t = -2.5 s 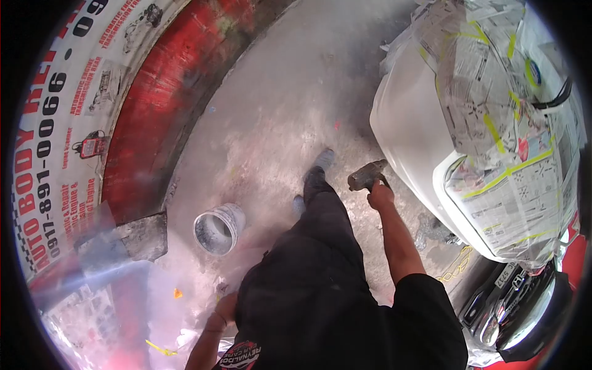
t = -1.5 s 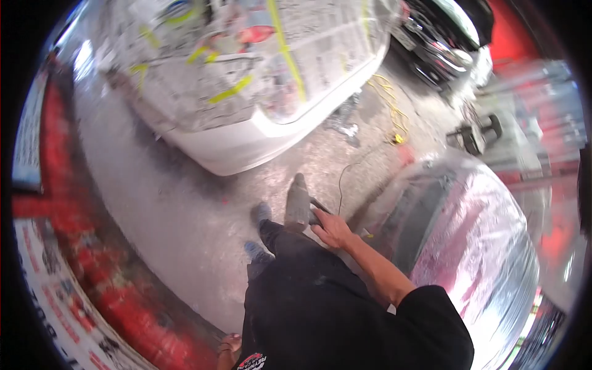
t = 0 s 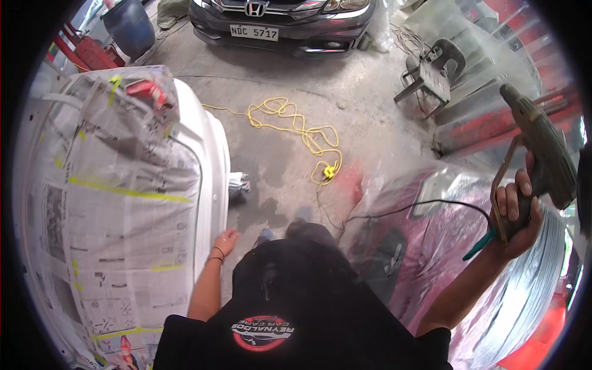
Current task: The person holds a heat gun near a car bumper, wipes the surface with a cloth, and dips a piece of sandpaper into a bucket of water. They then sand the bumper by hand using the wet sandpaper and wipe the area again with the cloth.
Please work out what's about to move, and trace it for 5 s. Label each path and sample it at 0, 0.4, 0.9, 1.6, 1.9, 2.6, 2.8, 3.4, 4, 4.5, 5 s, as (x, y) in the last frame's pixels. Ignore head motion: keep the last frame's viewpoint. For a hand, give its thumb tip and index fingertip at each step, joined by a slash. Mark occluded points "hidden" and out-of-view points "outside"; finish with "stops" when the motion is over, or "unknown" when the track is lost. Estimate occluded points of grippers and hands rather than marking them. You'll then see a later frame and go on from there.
dark corded heat gun: (543, 157) (489, 34) outside (378, 54) (363, 81) (354, 83) (356, 72) hidden hidden hidden hidden
yellow cloth: hidden hidden hidden hidden hidden hidden hidden hidden (48, 91) (63, 68) hidden
left hand: (236, 234)/(235, 230) (244, 194)/(240, 195) (283, 97)/(280, 99) (355, 79)/(342, 83) (360, 89)/(348, 91) (366, 98)/(354, 101) (372, 112)/(356, 117) (368, 138)/(368, 145) (307, 126)/(305, 132) (327, 77)/(330, 78) (338, 239)/(338, 241)
right hand: (536, 204)/(527, 154) (502, 64)/(489, 50) (458, 9)/(455, 9) (384, 62)/(385, 61) (368, 88)/(370, 87) (366, 93)/(360, 88) (372, 89)/(364, 85) (302, 69)/(306, 68) (57, 91)/(50, 91) (65, 65)/(63, 67) (246, 186)/(249, 183)

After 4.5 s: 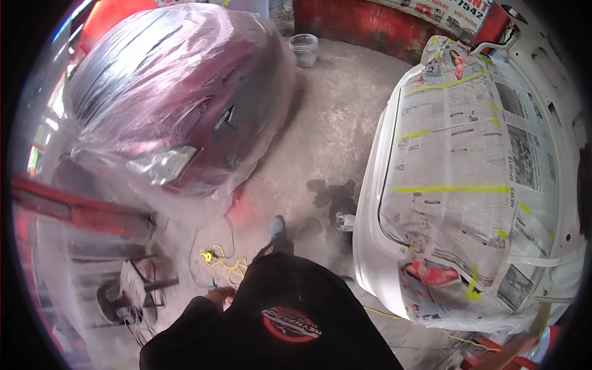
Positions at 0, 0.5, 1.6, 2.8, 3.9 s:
yellow cloth: (540, 321) hidden (308, 16) (322, 35) (325, 36)
folded gray sandpaper: hidden hidden hidden (306, 50) (300, 28)
left hand: (237, 298)/(235, 298) (265, 139)/(265, 140) (305, 11)/(308, 15) (322, 36)/(318, 39) (324, 37)/(320, 40)
right hand: (540, 323)/(540, 324) (333, 188)/(330, 193) (314, 17)/(313, 17) (308, 49)/(306, 49) (302, 25)/(301, 27)

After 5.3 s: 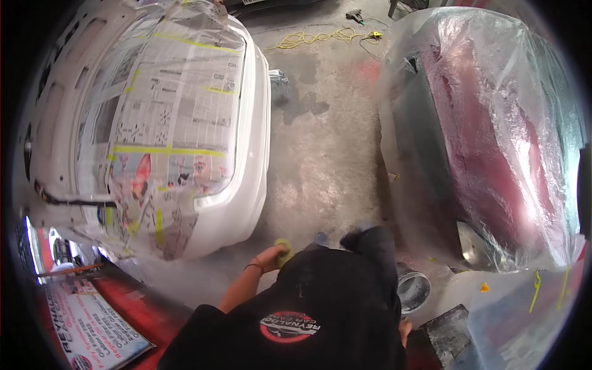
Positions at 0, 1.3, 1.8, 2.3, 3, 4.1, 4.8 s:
yellow cloth: (284, 251) (299, 54) (316, 33) hidden hidden (292, 100) (281, 96)
folded gray sandpaper: hidden hidden outside (359, 19) (345, 3) (290, 72) (272, 79)
left hand: (286, 249)/(292, 251) (321, 50)/(319, 53) (321, 30)/(320, 36) (319, 27)/(320, 33) (317, 23)/(321, 30) (299, 101)/(292, 98) (299, 100)/(294, 94)
right hand: (401, 318)/(398, 322) outside outside/(342, 0) (355, 18)/(358, 21) (342, 2)/(345, 2) (286, 69)/(287, 72) (271, 76)/(272, 79)

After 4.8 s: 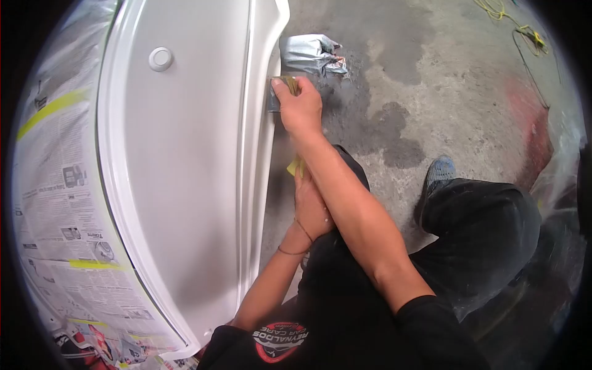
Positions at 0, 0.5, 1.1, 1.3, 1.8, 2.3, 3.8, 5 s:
yellow cloth: (296, 167) (289, 176) (304, 212) (302, 203) (298, 201) (297, 196) (292, 198) (305, 240)
folded gray sandpaper: (281, 92) (277, 96) (283, 78) (279, 82) (277, 89) (280, 93) (280, 82) (281, 87)
left hand: (349, 195)/(341, 171) (342, 202)/(332, 180) (326, 225)/(317, 207) (329, 217)/(319, 197) (326, 214)/(315, 194) (325, 211)/(315, 192) (328, 214)/(316, 192) (333, 257)/(325, 245)
right hand: (275, 81)/(284, 87) (270, 89)/(280, 93) (277, 64)/(279, 76) (273, 71)/(277, 79) (271, 80)/(278, 91) (276, 81)/(279, 90) (274, 73)/(281, 81) (271, 79)/(280, 82)

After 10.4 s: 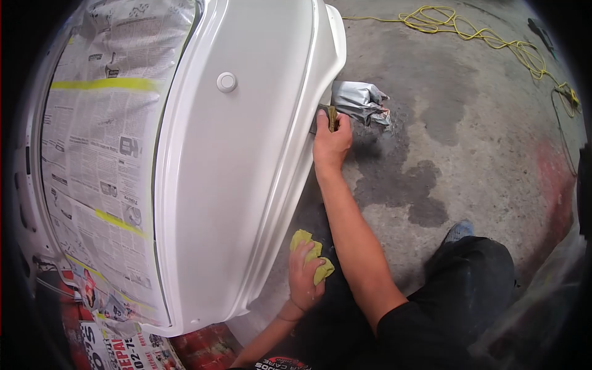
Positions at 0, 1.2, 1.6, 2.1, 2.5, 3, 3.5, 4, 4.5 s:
folded gray sandpaper: (325, 118) (325, 123) (325, 128) (327, 122) (323, 131) (327, 123) (326, 120) (325, 128) (322, 133)
right hand: (322, 112)/(330, 117) (321, 118)/(327, 123) (320, 121)/(326, 126) (322, 118)/(329, 123) (318, 122)/(325, 127) (320, 117)/(328, 122) (320, 116)/(326, 121) (320, 120)/(325, 127) (318, 121)/(325, 128)

